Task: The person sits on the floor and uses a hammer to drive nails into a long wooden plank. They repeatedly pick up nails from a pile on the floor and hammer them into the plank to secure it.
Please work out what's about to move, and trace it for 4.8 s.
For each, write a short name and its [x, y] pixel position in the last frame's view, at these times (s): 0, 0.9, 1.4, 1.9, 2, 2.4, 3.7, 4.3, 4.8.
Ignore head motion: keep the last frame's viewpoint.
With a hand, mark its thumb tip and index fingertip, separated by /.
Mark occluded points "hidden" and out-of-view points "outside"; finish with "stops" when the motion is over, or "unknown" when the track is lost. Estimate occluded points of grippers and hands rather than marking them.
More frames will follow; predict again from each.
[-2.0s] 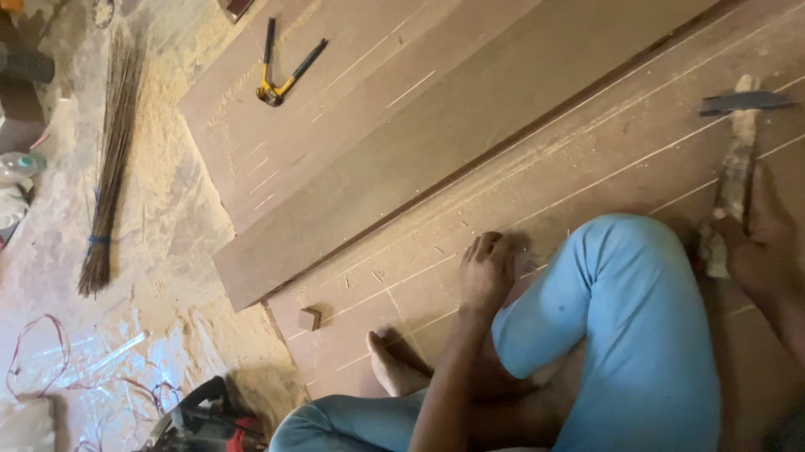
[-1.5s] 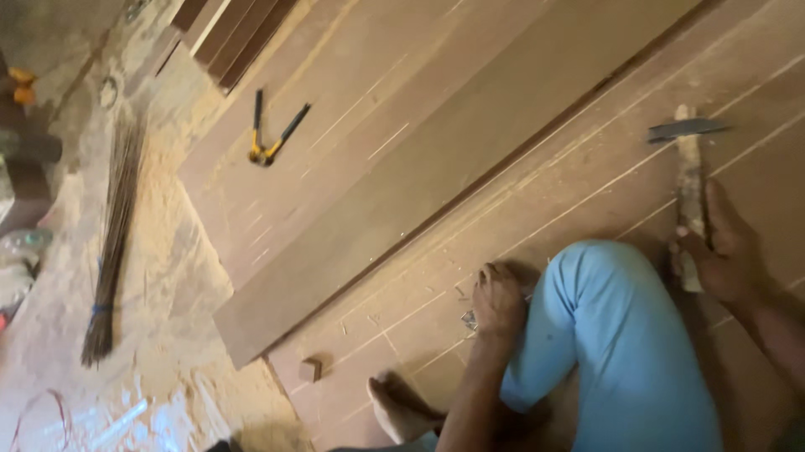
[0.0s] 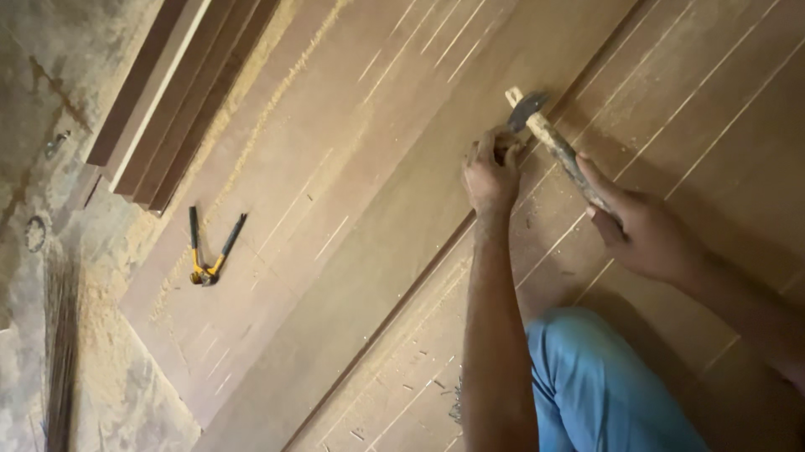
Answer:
wooden-handled hammer: [556, 144] [561, 148] [646, 183] [648, 186] [648, 188] [561, 192] [542, 149] [631, 114] [652, 157]
left hand: [515, 147]/[506, 134] [515, 149]/[492, 115] [510, 156]/[488, 128] [509, 163]/[489, 132] [509, 160]/[488, 130] [512, 162]/[482, 132] [512, 153]/[486, 127] [513, 154]/[486, 129] [524, 154]/[469, 125]
right hand: [593, 216]/[586, 150] [605, 221]/[594, 154] [636, 238]/[662, 188] [637, 239]/[666, 188] [632, 234]/[646, 198] [548, 209]/[555, 186] [596, 221]/[574, 156] [632, 213]/[654, 148] [618, 224]/[638, 167]

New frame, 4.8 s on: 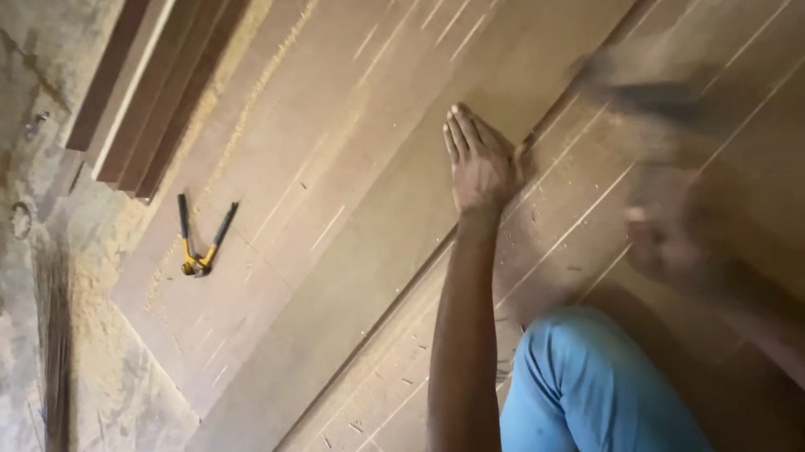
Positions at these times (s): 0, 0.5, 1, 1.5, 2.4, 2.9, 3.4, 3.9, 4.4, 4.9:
wooden-handled hammer: [657, 144] [557, 137] [575, 136] [667, 197] [679, 195] [671, 194] [678, 178] [665, 190] [672, 191] [672, 190]
long wooden plank: [415, 207] [415, 207] [415, 207] [415, 207] [461, 176] [458, 165] [380, 253] [348, 294] stops
left hand: [523, 144]/[467, 114] [522, 143]/[468, 115] [517, 155]/[466, 124] [501, 157]/[466, 135] [497, 193]/[442, 105] [470, 222]/[423, 144] [366, 350]/[321, 276] [455, 367]/[449, 349] [469, 363]/[458, 356] [449, 344]/[448, 335]
right hand: [619, 215]/[642, 155] [609, 216]/[597, 151] [611, 217]/[607, 159] [661, 255]/[679, 202] [668, 246]/[690, 191] [664, 243]/[680, 189] [658, 232]/[672, 187] [656, 225]/[660, 210] [662, 218]/[661, 229] [659, 214]/[655, 236]

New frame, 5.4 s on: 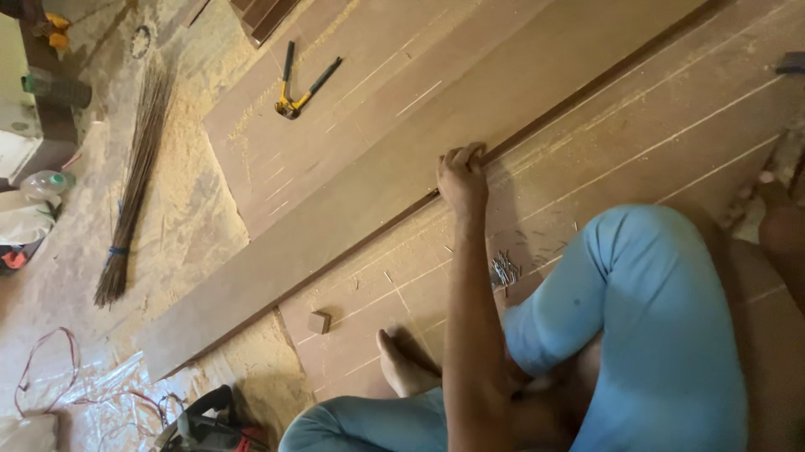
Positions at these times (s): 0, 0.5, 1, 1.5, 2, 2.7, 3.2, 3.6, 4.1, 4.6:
wooden-handled hammer: [785, 153] [769, 120] [529, 139] [518, 146] [520, 145] [517, 147] [514, 146] [565, 113] [552, 132] [524, 142]
left hand: [473, 152]/[477, 144] [489, 150]/[476, 136] [489, 153]/[473, 137] [484, 157]/[468, 141] [486, 159]/[468, 139] [483, 156]/[464, 136] [484, 160]/[458, 137] [491, 168]/[460, 136] [489, 166]/[452, 128] [488, 169]/[452, 131]
right hand: [760, 179]/[747, 190] [712, 179]/[741, 141] [584, 182]/[549, 138] [574, 178]/[536, 143] [578, 184]/[540, 142] [570, 189]/[534, 145] [570, 188]/[533, 147] [611, 169]/[589, 111] [595, 185]/[567, 127] [573, 190]/[547, 144]

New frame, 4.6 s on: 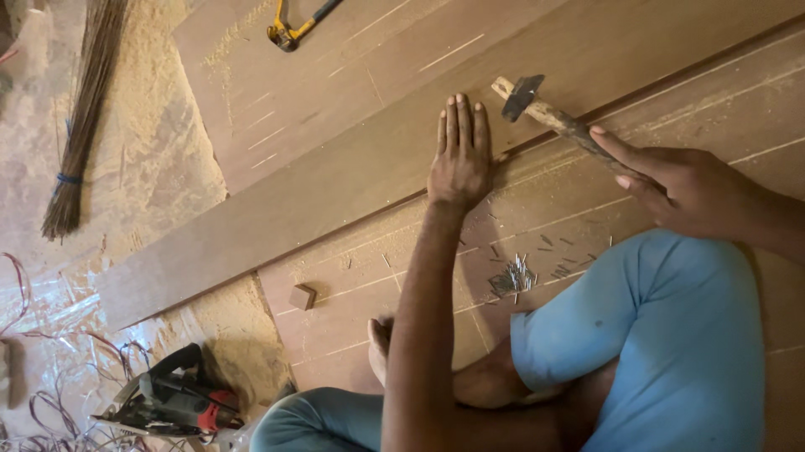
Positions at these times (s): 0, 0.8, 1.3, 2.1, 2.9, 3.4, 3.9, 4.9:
wooden-handled hammer: [566, 128] outside [790, 106] [725, 160] outside outside outside [800, 144]
left hand: [512, 151]/[474, 101] [507, 165]/[472, 119] [435, 170]/[400, 137] [403, 213]/[365, 187] [488, 177]/[466, 134] [488, 174]/[462, 132] [491, 165]/[469, 123] [492, 160]/[468, 115]
right hand: [617, 193]/[594, 134] [789, 253]/outside [722, 215]/[745, 201] [727, 220]/[738, 217] outside [794, 188]/[782, 189] [760, 193]/[743, 194] [714, 195]/[708, 204]

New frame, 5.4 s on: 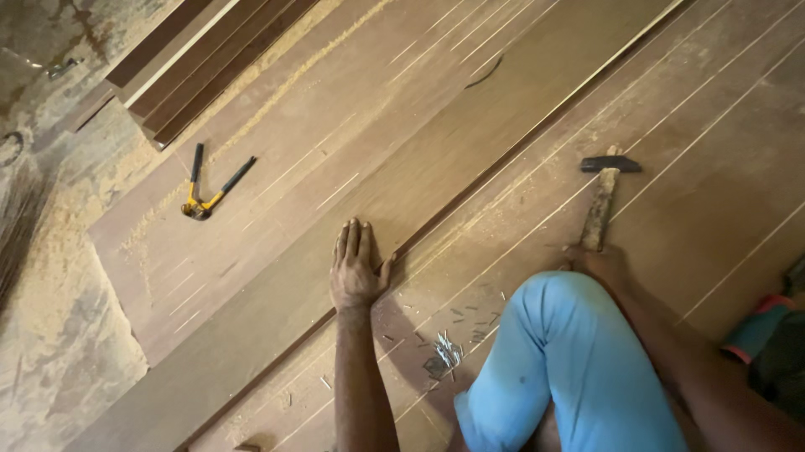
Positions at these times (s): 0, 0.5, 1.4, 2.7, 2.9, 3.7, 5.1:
wooden-handled hammer: [600, 205] [602, 208] [472, 213] [430, 231] [431, 234] [448, 232] [427, 233]
right hand: [566, 248]/[568, 257] [567, 251]/[571, 258] [512, 268]/[503, 210] [488, 272]/[447, 231] [487, 272]/[448, 235] [498, 273]/[470, 238] [491, 259]/[455, 228]

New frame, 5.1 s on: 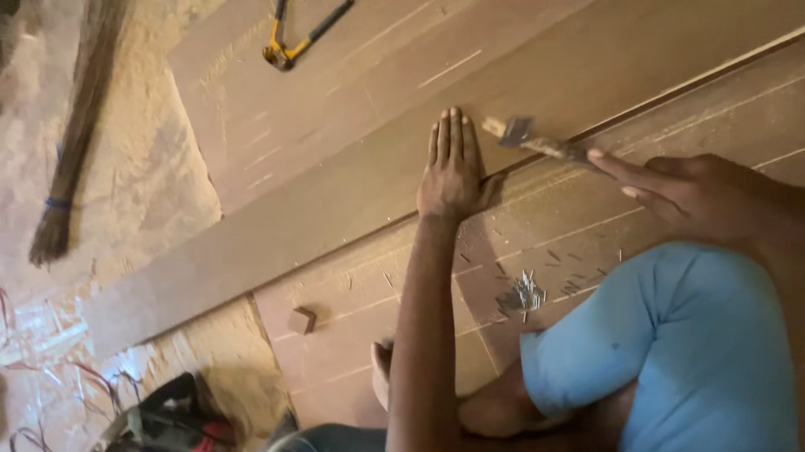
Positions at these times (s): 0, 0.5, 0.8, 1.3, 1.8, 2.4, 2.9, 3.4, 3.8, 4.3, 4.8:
wooden-handled hammer: [560, 151] [601, 109] [648, 101] [667, 111] [679, 111] [690, 109] [728, 109] [755, 103] outside [659, 136] [668, 140]
small metal nail: hidden hidden hidden hidden hidden hidden [537, 197] [578, 129] [585, 127] [594, 127] [590, 133]
left hand: [506, 173]/[461, 115] [510, 174]/[468, 132] [502, 181]/[471, 140] [473, 185]/[476, 160] [570, 311]/[581, 287] [532, 285]/[539, 271] [551, 196]/[553, 196] [583, 132]/[582, 122] [583, 134]/[577, 103] [593, 136]/[570, 93] [590, 144]/[564, 101]
right hand: [636, 202]/[604, 153] [620, 196]/[632, 104] [613, 159]/[675, 95] [629, 152]/[697, 91] [642, 141]/[712, 89] [651, 141]/[726, 84] [681, 138]/[770, 91] [707, 130]/[802, 82] [781, 177]/outside [700, 217]/[687, 152] [696, 227]/[708, 161]

